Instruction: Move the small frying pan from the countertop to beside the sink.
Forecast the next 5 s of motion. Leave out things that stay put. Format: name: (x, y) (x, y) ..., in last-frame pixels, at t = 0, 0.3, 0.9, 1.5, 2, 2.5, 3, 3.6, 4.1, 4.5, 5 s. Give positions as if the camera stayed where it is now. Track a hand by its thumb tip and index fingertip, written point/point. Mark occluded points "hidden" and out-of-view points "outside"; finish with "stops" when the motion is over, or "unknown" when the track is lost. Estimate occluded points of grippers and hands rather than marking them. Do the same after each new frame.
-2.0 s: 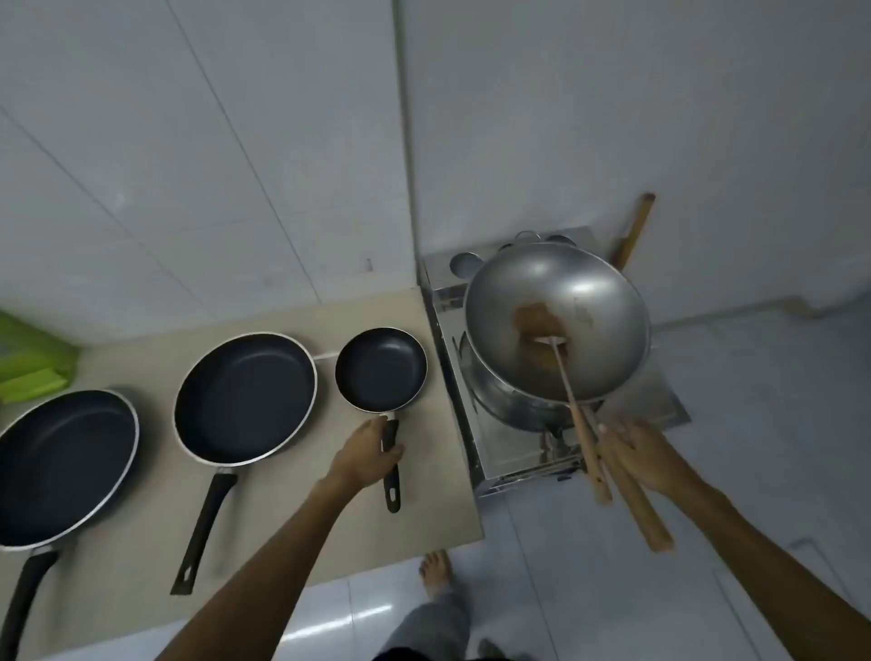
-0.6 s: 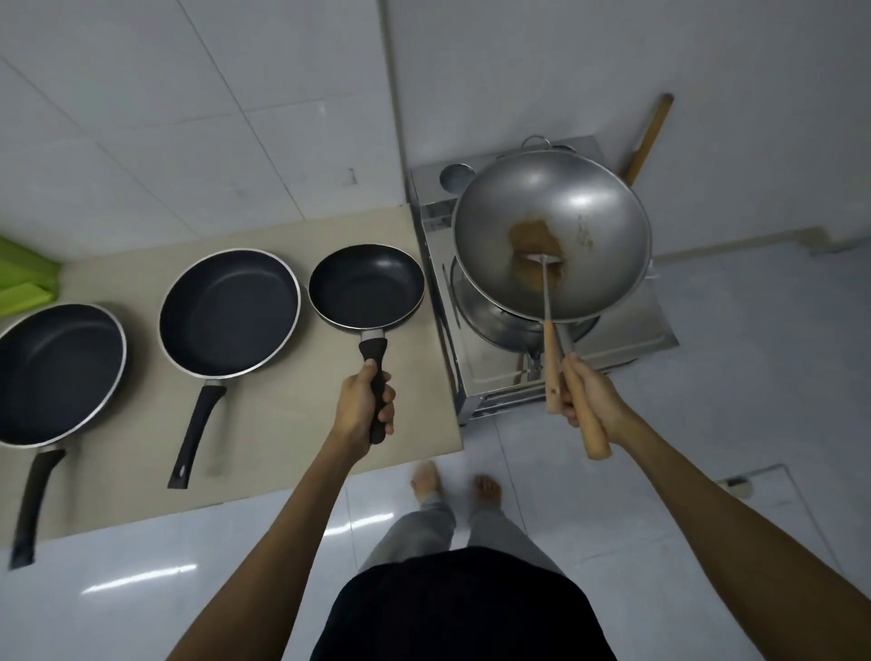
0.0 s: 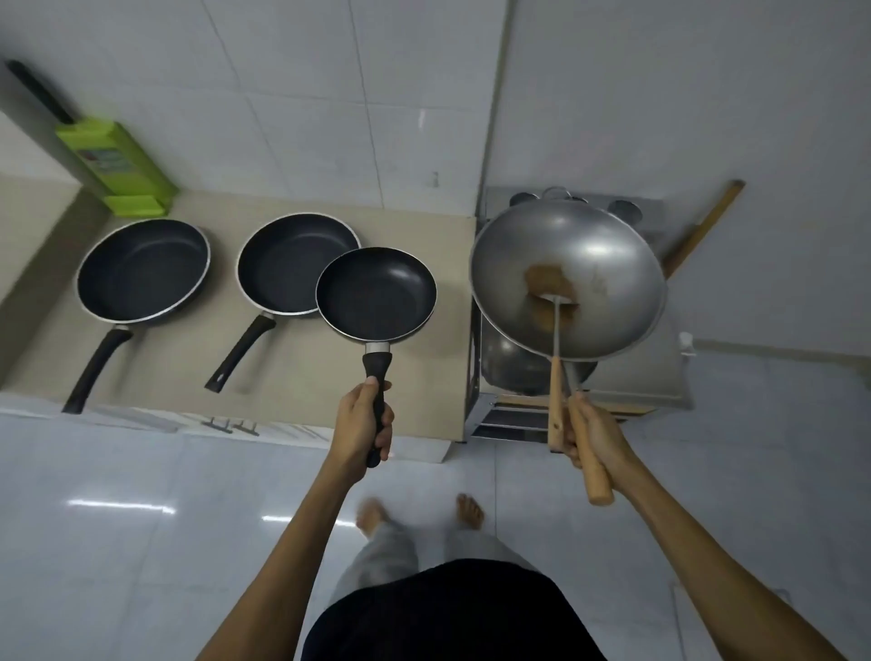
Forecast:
small black frying pan: (376, 296) (271, 322) outside outside outside outside outside outside outside outside outside
steel wok with wooden-handled spatula: (568, 281) (493, 276) (222, 286) outside outside outside outside outside outside outside outside
left hand: (371, 380)/(390, 389) (272, 413)/(298, 420) outside outside outside outside outside outside outside outside outside
right hand: (575, 394)/(558, 426) (509, 402)/(491, 436) (234, 429)/(237, 460) outside/(15, 352) outside outside outside outside outside outside outside

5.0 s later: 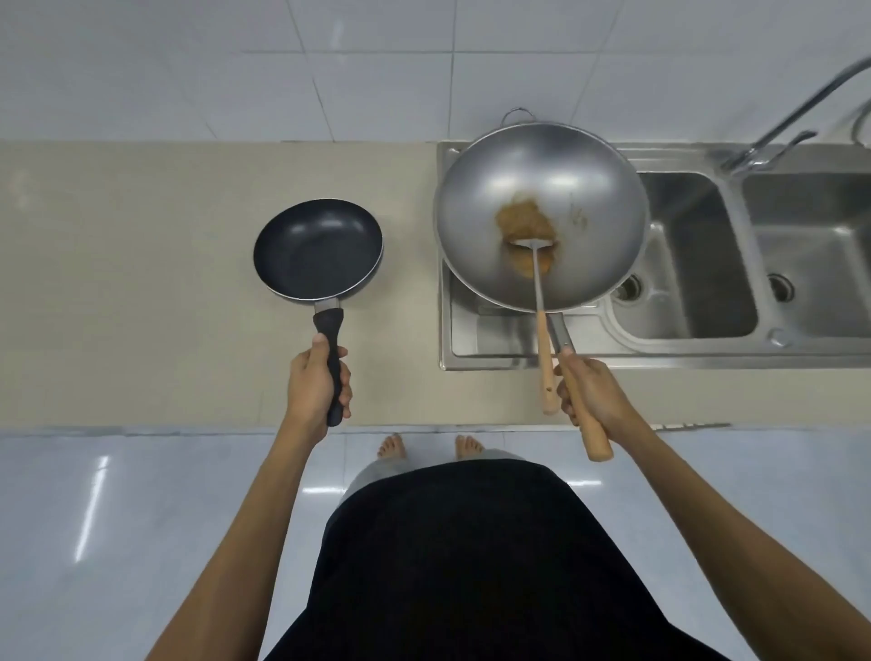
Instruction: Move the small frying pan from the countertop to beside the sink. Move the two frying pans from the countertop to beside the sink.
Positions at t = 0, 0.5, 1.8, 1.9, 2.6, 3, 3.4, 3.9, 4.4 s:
small black frying pan: (318, 251) (334, 215) (342, 208) (341, 208) (340, 205) (340, 205) (340, 205) hidden hidden
steel wok with wooden-handled spatula: (542, 218) (543, 210) (544, 199) (545, 200) (536, 201) (536, 201) (536, 201) (536, 201) hidden
left hand: (319, 337)/(345, 355) (308, 279)/(327, 306) (341, 286)/(335, 294) (344, 287)/(333, 290) (506, 275)/(511, 232) (643, 366)/(647, 316) (859, 504)/(836, 434) outside outside
right hand: (565, 344)/(555, 376) (534, 341)/(518, 366) (523, 331)/(524, 354) (523, 330)/(526, 352) (632, 348)/(648, 347) (783, 448)/(797, 440) outside outside outside

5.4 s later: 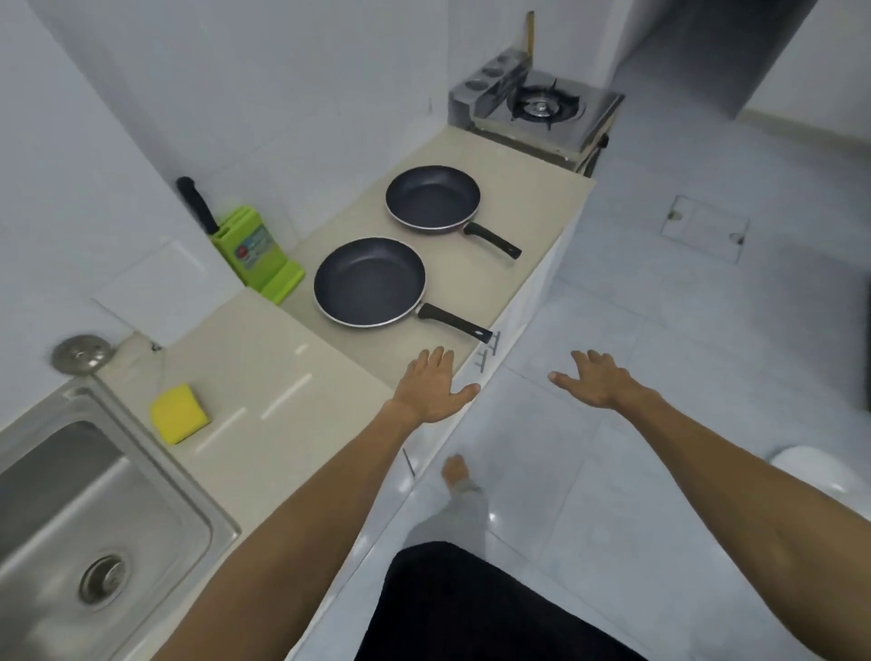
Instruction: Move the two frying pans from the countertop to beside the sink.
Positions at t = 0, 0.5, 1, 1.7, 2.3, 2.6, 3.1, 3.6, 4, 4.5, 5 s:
large black frying pan: (370, 282) (370, 282) (370, 282) (370, 282) (371, 279) (371, 275) (370, 255) (369, 246) (334, 236) (257, 356) outside
large black frying pan: (433, 199) (433, 199) (433, 199) (433, 199) (440, 206) (438, 206) (438, 194) (430, 174) (400, 161) (323, 212) (219, 374)
left hand: (473, 384)/(445, 353) (479, 283)/(451, 269) (455, 254)/(419, 257) (476, 317)/(446, 325) (461, 312)/(460, 324) (455, 296)/(462, 312) (441, 266)/(458, 268) (447, 247)/(464, 249) (434, 238)/(452, 242) (400, 346)/(423, 344) (369, 641)/(399, 610)
right hand: (552, 373)/(578, 352) (514, 265)/(527, 249) (480, 235)/(478, 221) (496, 247)/(498, 240) (508, 255)/(510, 251) (495, 237)/(500, 254) (490, 213)/(499, 227) (495, 192)/(505, 207) (477, 180)/(488, 196) (434, 228)/(453, 244) (369, 368)/(403, 378)

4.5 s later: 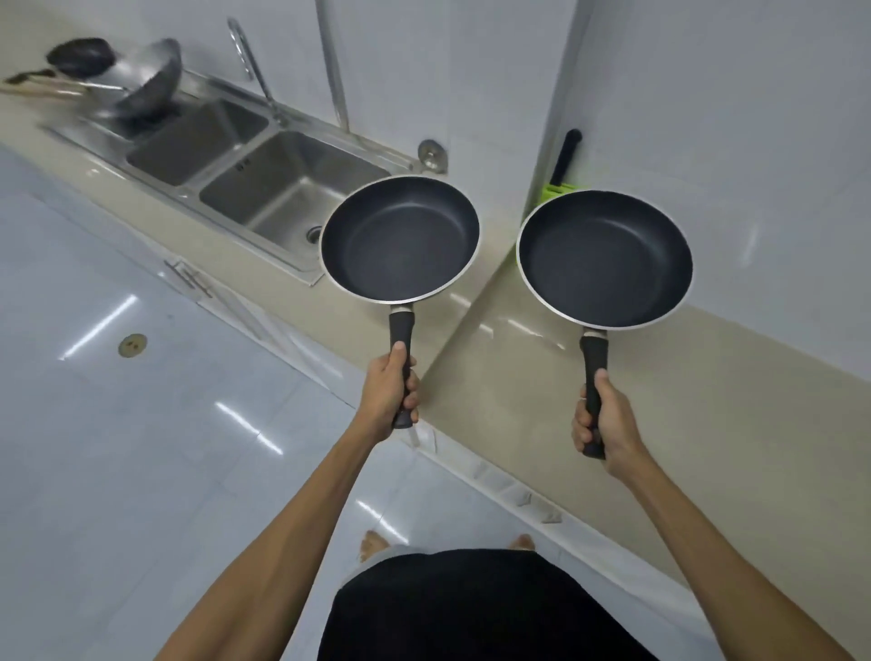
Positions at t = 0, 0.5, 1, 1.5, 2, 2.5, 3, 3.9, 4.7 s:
large black frying pan: (400, 240) (185, 244) (86, 227) outside outside outside outside outside outside
large black frying pan: (604, 259) (401, 228) (281, 190) (177, 134) (74, 106) (23, 74) (1, 39) (1, 39) (0, 25)
left hand: (403, 343)/(414, 368) (174, 347)/(195, 369) (80, 299)/(104, 315) outside/(20, 249) outside outside outside outside outside
right hand: (598, 374)/(582, 401) (393, 326)/(388, 359) (276, 256)/(277, 282) (174, 181)/(175, 200) (46, 143)/(51, 164) outside outside outside outside

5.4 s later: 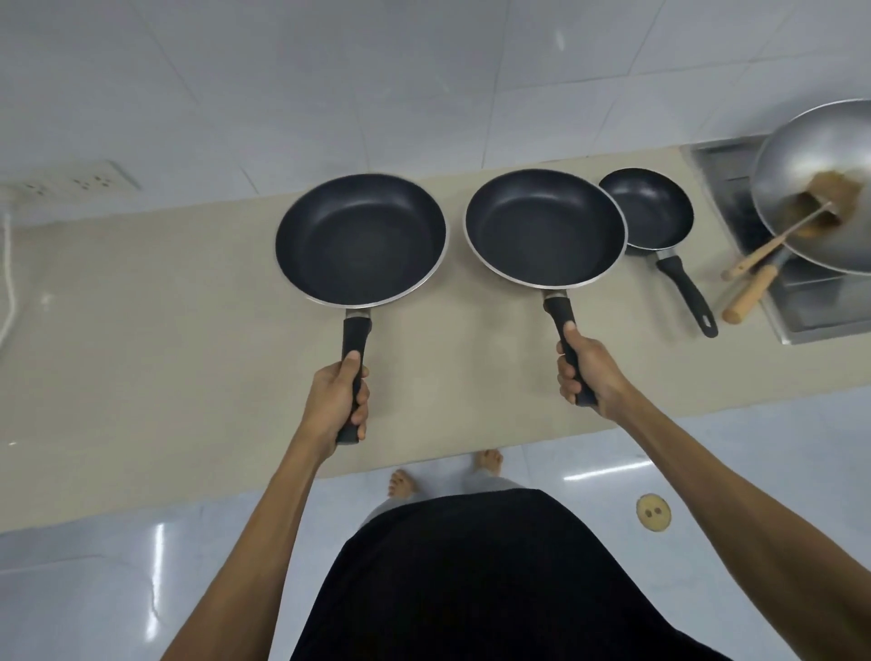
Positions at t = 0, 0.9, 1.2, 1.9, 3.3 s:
large black frying pan: (362, 240) (378, 222) (373, 221) (370, 222) (364, 234)
large black frying pan: (546, 229) (529, 215) (524, 226) (520, 230) (516, 231)
left hand: (356, 353)/(366, 379) (381, 331)/(394, 357) (377, 326)/(389, 351) (369, 319)/(378, 344) (369, 338)/(377, 361)
right hand: (565, 323)/(563, 355) (551, 304)/(550, 336) (552, 321)/(546, 357) (550, 328)/(543, 362) (531, 336)/(543, 354)

